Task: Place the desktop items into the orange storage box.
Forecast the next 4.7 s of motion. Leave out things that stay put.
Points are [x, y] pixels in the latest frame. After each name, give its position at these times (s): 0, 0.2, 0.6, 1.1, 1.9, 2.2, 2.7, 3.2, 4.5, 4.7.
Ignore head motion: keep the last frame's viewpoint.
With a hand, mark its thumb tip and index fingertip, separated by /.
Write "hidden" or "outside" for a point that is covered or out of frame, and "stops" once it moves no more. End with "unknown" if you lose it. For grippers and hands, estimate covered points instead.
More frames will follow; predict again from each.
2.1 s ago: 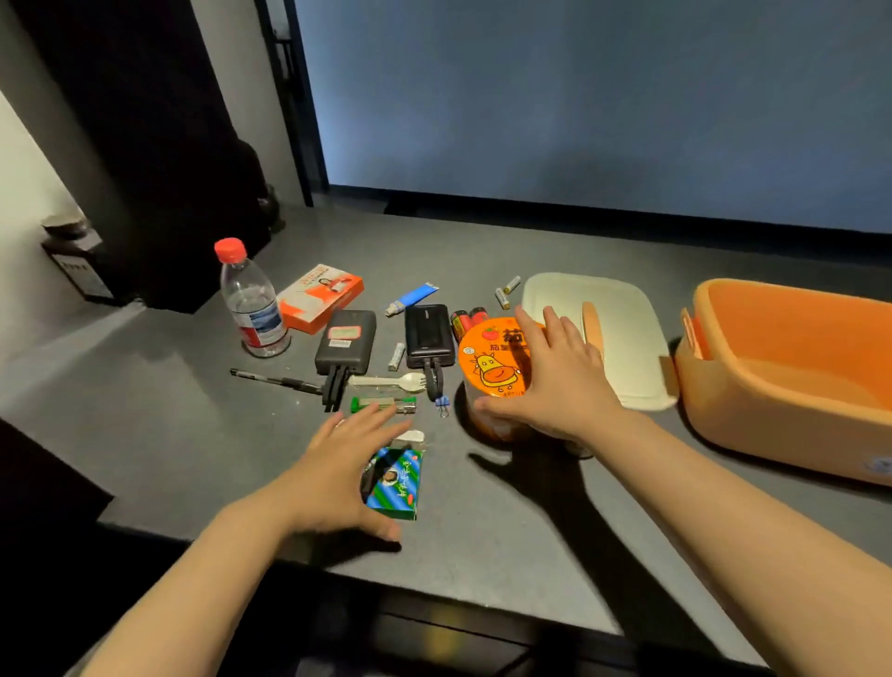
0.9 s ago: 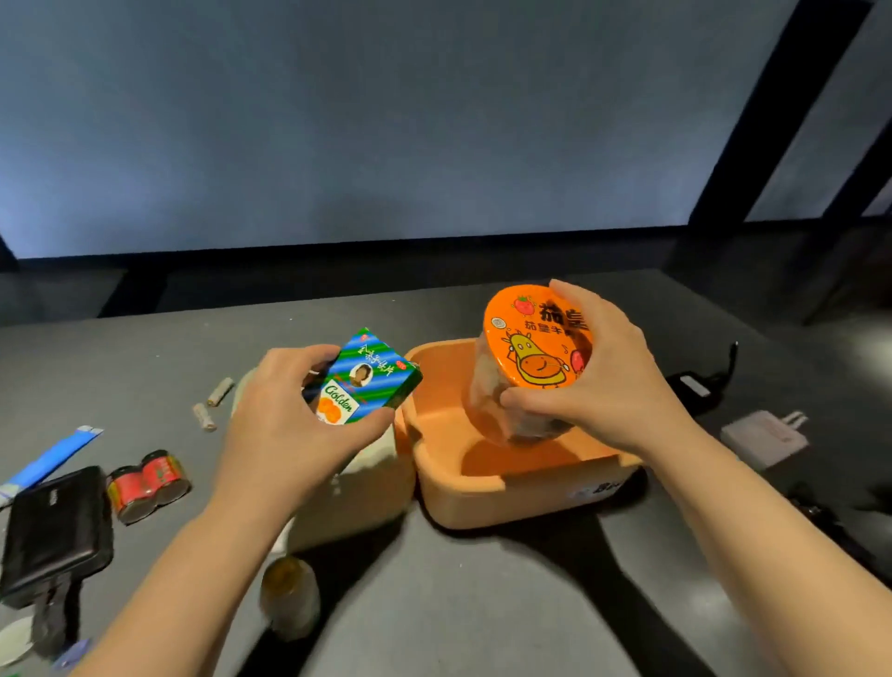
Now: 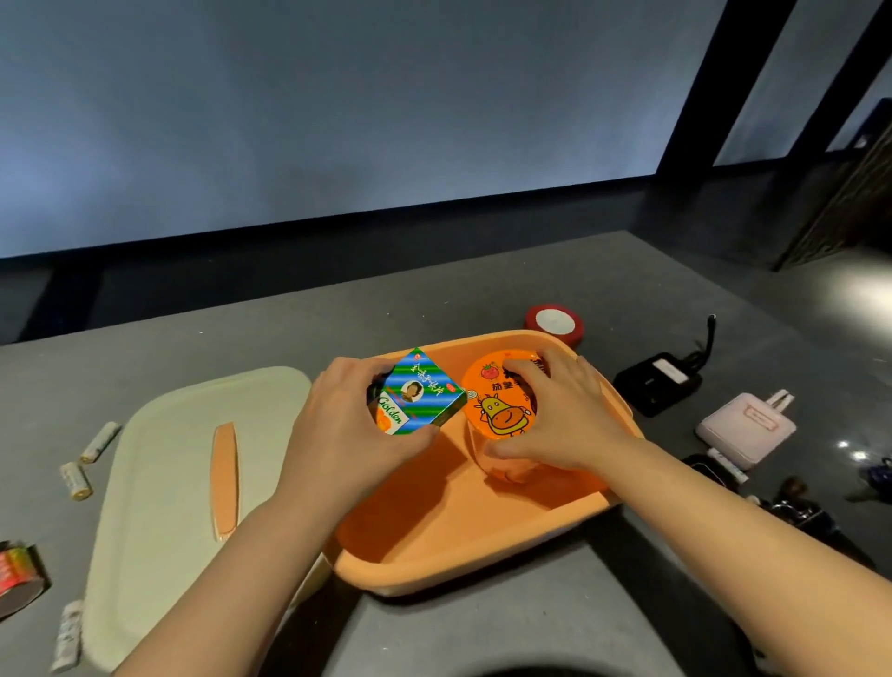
green and blue striped box: [417, 394] [416, 396] [425, 409] [443, 438] [414, 448] stops
small white bottle with gold cap: outside outside outside outside outside outside outside outside [523, 442] [452, 417]
green lighter: outside outside outside outside outside outside outside outside [335, 444] [340, 422]
left hand: [434, 429]/[400, 359] [436, 430]/[404, 361] [440, 447]/[416, 373] [439, 467]/[431, 414] [182, 435]/[173, 397] outside outside outside [346, 442]/[336, 411] [347, 416]/[333, 390]
right hand: [484, 445]/[502, 356] [483, 432]/[503, 351] [482, 430]/[505, 350] [478, 425]/[506, 349] [320, 453]/[338, 346] outside/[47, 641] outside outside [496, 449]/[510, 386] [429, 436]/[436, 380]

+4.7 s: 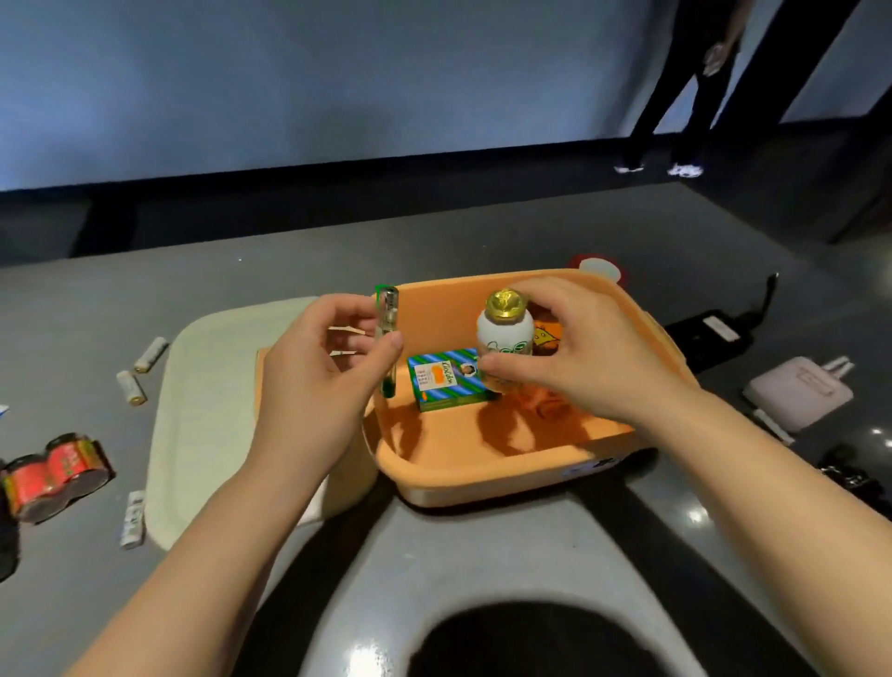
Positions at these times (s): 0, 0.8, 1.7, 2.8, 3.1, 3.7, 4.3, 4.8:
small white bottle with gold cap: [505, 339] [401, 371] hidden [388, 352] stops
green lighter: [387, 339] [316, 351] [471, 326] [465, 363] stops
pack of two red batteries: [56, 476] [56, 476] [56, 476] [56, 476] [56, 476] [88, 432] [292, 397] [428, 407]
white AA battery: [132, 518] [132, 518] [132, 518] [132, 518] [132, 518] [132, 518] [112, 458] [300, 384]
left hand: [396, 332]/[383, 306] [326, 350]/[306, 322] [472, 331]/[469, 312] outside outside [78, 553]/[88, 492] [149, 479]/[119, 422] [329, 405]/[305, 351]
right hand: [478, 359]/[486, 305] [385, 381]/[401, 347] [553, 295]/[569, 243] [105, 505]/[44, 469] [36, 541]/[5, 479] [80, 481]/[82, 401] [258, 464]/[291, 346] [434, 444]/[426, 380]

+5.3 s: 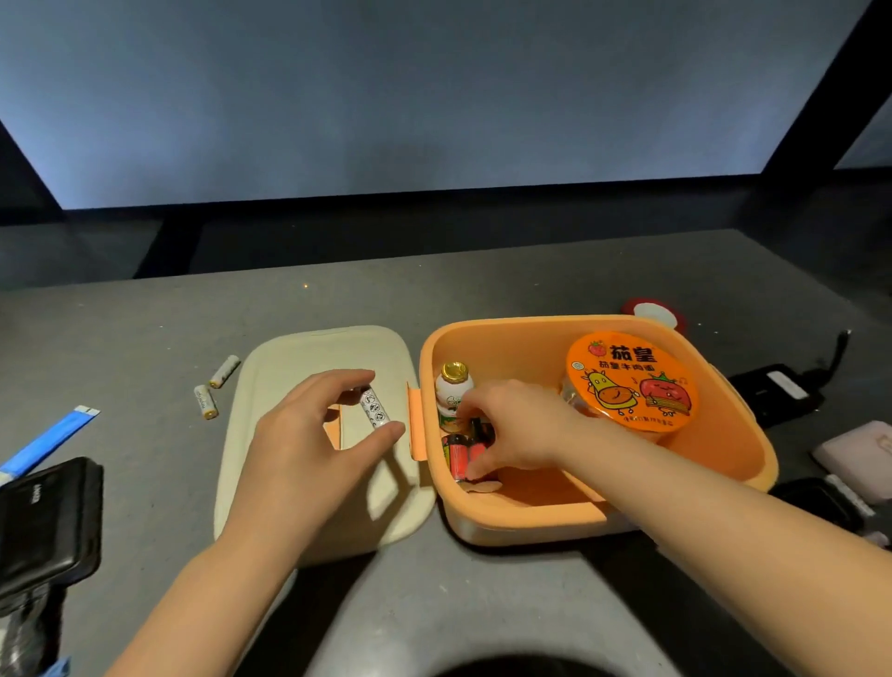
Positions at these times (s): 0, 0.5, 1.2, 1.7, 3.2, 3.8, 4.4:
white AA battery: [375, 409] [428, 410] [483, 412] [483, 412] hidden hidden hidden
small white and gold battery: [224, 370] [224, 370] [224, 370] [224, 370] [310, 362] [494, 393] hidden
small white and gold battery: [205, 401] [205, 401] [205, 401] [205, 401] [251, 367] [452, 382] [482, 377]
left hand: [398, 426]/[379, 375] [534, 409]/[525, 367] [452, 378]/[445, 356] [80, 538]/[81, 504] [268, 385]/[247, 343] [470, 402]/[450, 354] [494, 397]/[486, 344]
right hand: [463, 475]/[463, 419] [582, 401]/[592, 365] [505, 411]/[503, 376] [227, 470]/[210, 444] [293, 396]/[307, 328] [495, 414]/[485, 366] [496, 408]/[488, 354]

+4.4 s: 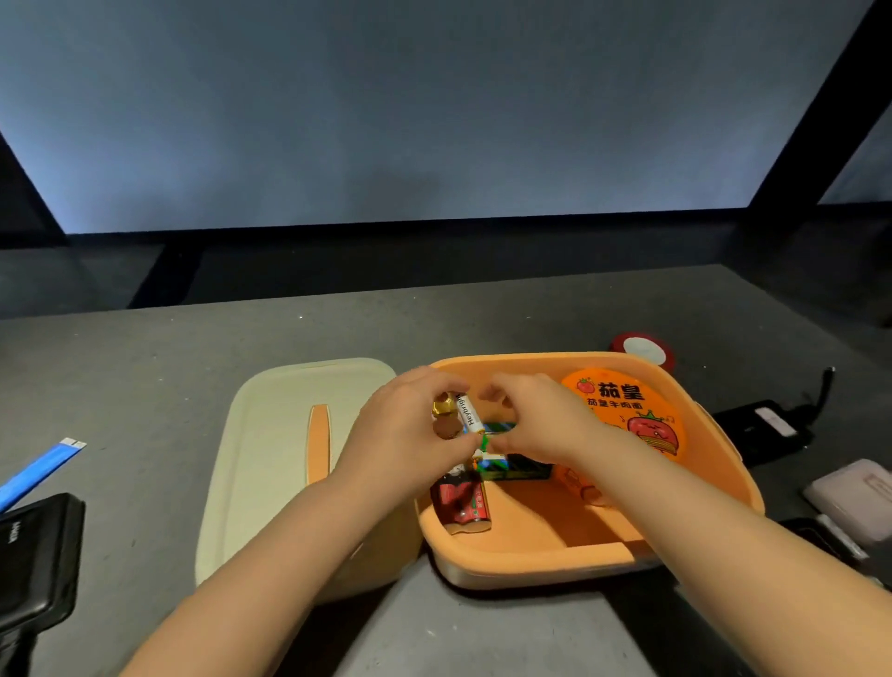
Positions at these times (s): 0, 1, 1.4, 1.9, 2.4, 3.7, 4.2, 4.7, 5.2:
black Anker power bank: [36, 565] [36, 565] [36, 565] [36, 565] [18, 555] [545, 472] [534, 445] [511, 505] [496, 520]
gray power bank with stickers: outside outside outside outside outside [364, 448] [403, 422] [376, 433] [412, 444]
left hand: [482, 437]/[474, 384] [485, 426]/[490, 410] [211, 536]/[214, 504] outside outside [390, 528]/[358, 407] [449, 484]/[414, 374] [415, 496]/[385, 388] [456, 510]/[425, 394]
right hand: [485, 445]/[478, 390] [522, 440]/[516, 390] [346, 475]/[331, 431] outside outside/[34, 499] [520, 559]/[557, 429] [523, 489]/[548, 411] [524, 543]/[498, 469] [514, 545]/[486, 487]

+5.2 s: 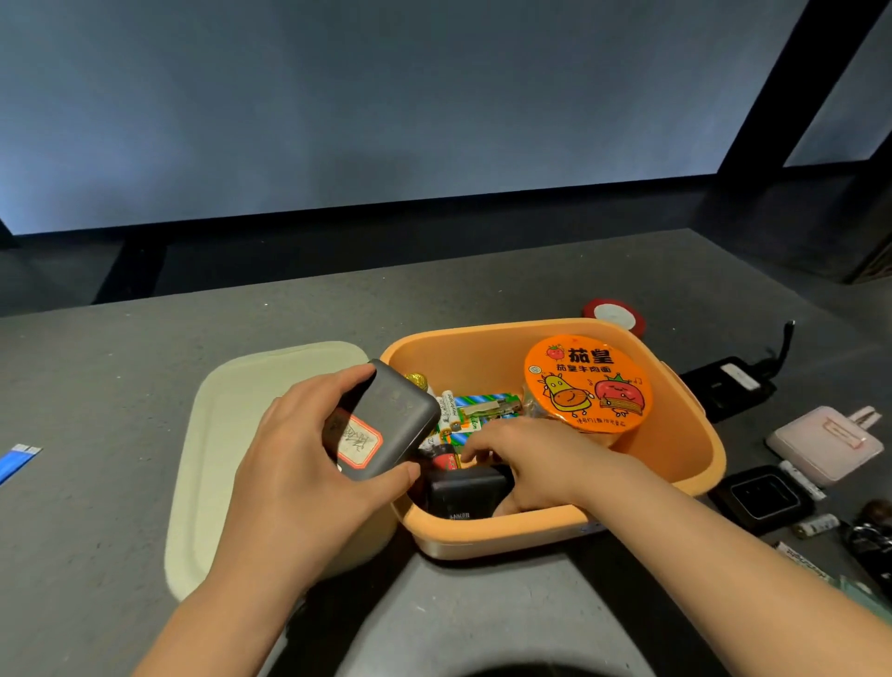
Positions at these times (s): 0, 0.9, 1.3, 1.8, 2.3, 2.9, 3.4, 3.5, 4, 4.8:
black Anker power bank: [470, 491] [491, 502] [491, 502] [491, 502] [491, 502] [491, 502] [489, 502] [493, 501] [531, 487] [541, 482]
gray power bank with stickers: [379, 423] [479, 411] [519, 450] [516, 454] [513, 456] [469, 409] [389, 377] [385, 384] [417, 397] [515, 398]
left hand: [420, 482]/[381, 369] [489, 468]/[499, 357] [532, 496]/[544, 401] [510, 481]/[538, 424] [512, 492]/[512, 422] [473, 451]/[483, 359] [388, 446]/[370, 341] [386, 452]/[369, 348] [423, 471]/[402, 361] [469, 421]/[537, 339]
right hand: [487, 514]/[458, 460] [535, 425]/[525, 386] [588, 396]/[584, 369] [592, 398]/[586, 374] [574, 395]/[569, 369] [543, 412]/[553, 343] [479, 509]/[469, 475] [488, 506]/[474, 479] [525, 464]/[495, 445] [534, 390]/[523, 385]

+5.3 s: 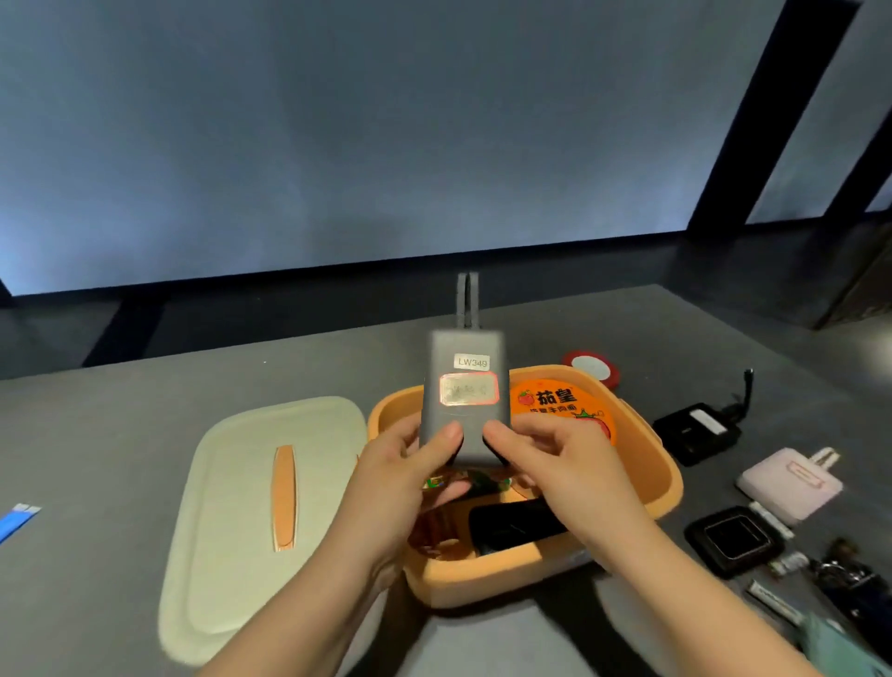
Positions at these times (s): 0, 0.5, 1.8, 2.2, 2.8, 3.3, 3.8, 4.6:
gray power bank with stickers: [466, 394] [479, 461] [503, 528] [504, 521] stops
wrapped white plastic fork: hidden hidden hidden hidden outside outside outside [461, 442]
wrapped white plastic fork: hidden hidden hidden hidden outside outside outside [370, 439]
left hand: [460, 428]/[467, 407] [474, 444]/[485, 428] [428, 454]/[442, 442] [367, 461]/[384, 448] outside outside outside [364, 454]/[371, 445]
right hand: [487, 427]/[477, 424] [504, 493]/[457, 403] [515, 549]/[480, 485] [470, 483]/[449, 442] outside outside outside/[9, 624] [473, 434]/[480, 424]

